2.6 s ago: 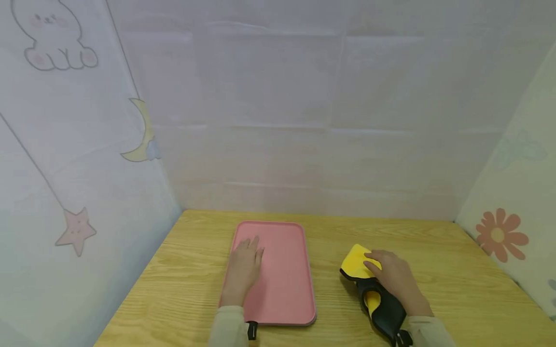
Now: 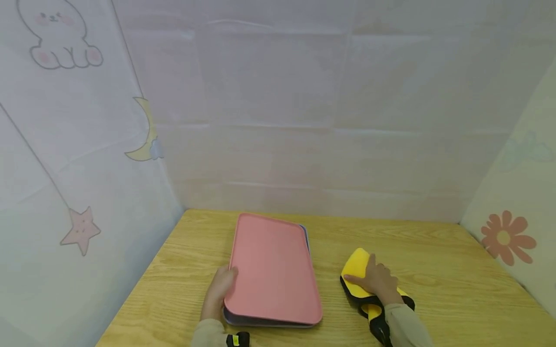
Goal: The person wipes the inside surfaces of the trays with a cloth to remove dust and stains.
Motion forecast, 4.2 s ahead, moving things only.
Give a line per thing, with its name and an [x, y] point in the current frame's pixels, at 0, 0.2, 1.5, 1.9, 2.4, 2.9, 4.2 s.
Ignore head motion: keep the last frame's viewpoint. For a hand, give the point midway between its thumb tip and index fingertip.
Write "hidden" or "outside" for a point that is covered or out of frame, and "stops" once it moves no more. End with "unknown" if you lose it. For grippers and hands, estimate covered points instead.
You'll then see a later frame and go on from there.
pink rectangular tray: [273, 268] [274, 267] [309, 266] [326, 270] [341, 273] [354, 280] [353, 281]
yellow cloth with black trim: [370, 285] [372, 286] [366, 266] [347, 261] [341, 261] [350, 262] [350, 261]
left hand: [242, 271] [243, 269] [283, 280] [299, 289] [312, 298] [322, 307] [323, 306]
right hand: [367, 269] [368, 269] [372, 230] [351, 225] [343, 223] [345, 220] [337, 223]

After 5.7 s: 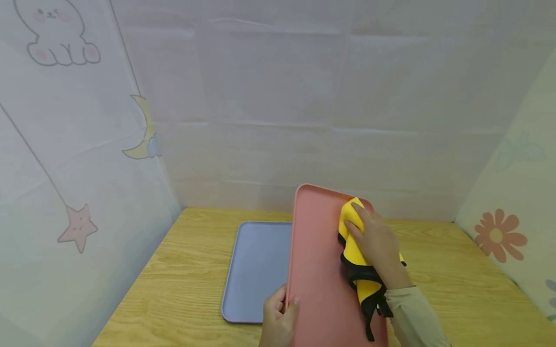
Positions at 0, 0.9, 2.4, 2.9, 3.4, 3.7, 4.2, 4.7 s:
yellow cloth with black trim: [365, 255] [369, 260] [344, 260] [333, 258] [329, 258] [329, 259] [332, 258] [340, 260]
right hand: [357, 214] [368, 215] [340, 215] [327, 216] [319, 218] [319, 218] [324, 216] [335, 217]

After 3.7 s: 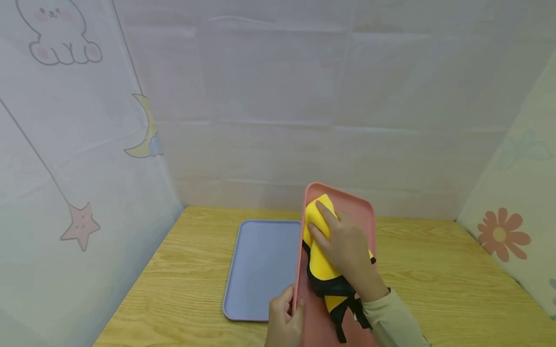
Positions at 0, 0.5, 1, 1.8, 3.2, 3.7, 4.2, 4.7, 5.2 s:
pink rectangular tray: [340, 270] [339, 269] [335, 267] [327, 265] stops
yellow cloth with black trim: [330, 257] [333, 257] [341, 259] [349, 262] [346, 266] [336, 269] [326, 271] [319, 275] [319, 276]
left hand: [312, 295] [311, 293] [309, 293] [304, 292] stops
right hand: [320, 217] [326, 215] [336, 216] [346, 219] [346, 221] [334, 223] [319, 227] [308, 232] [305, 235]

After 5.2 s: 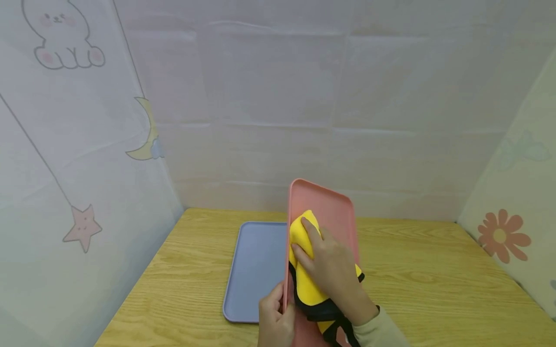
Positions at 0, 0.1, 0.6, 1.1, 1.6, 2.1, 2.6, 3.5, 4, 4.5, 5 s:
pink rectangular tray: [322, 265] [323, 265] [324, 264] [319, 263] [314, 261] stops
yellow cloth with black trim: [317, 276] [317, 276] [324, 272] [330, 271] [339, 272] [346, 276] [346, 278] [339, 283] [334, 284] [325, 286] [315, 288]
left hand: [302, 294] [302, 293] [301, 291] [297, 288] [294, 286] [291, 286] [291, 286] [291, 285] [292, 279] [290, 278] [292, 282]
right hand: [304, 236] [304, 236] [306, 236] [312, 235] [325, 235] [336, 238] [340, 239] [333, 242] [326, 243] [314, 246] [300, 252]

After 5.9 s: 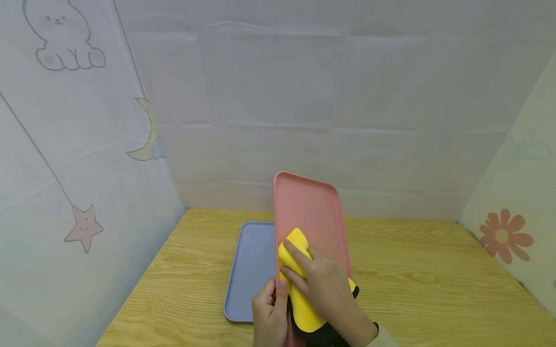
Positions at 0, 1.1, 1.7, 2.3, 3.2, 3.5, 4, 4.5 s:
pink rectangular tray: [312, 261] [306, 259] [302, 256] [299, 253] stops
yellow cloth with black trim: [311, 289] [330, 288] [342, 289] [347, 290] [332, 297] [326, 298] [313, 300] [302, 302]
left hand: [294, 281] [286, 280] [284, 281] [281, 279] [281, 277] stops
right hand: [289, 260] [309, 262] [325, 259] [331, 259] [320, 261] [314, 262] [300, 267] [285, 275]

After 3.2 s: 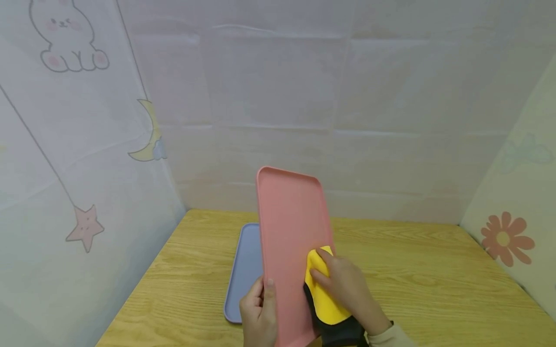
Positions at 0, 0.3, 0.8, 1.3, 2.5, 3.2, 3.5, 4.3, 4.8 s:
pink rectangular tray: [297, 255] [297, 255] [297, 255] [294, 255] [291, 255] [283, 252] stops
yellow cloth with black trim: [331, 299] [325, 300] [312, 302] [300, 304] [307, 302] [325, 301] [334, 300] [330, 302] [316, 306]
left hand: [279, 279] [279, 278] [277, 278] [276, 278] [273, 279] [266, 276] stops
right hand: [319, 262] [313, 263] [299, 268] [283, 276] [285, 282] [307, 271] [317, 268] [316, 268] [302, 274]

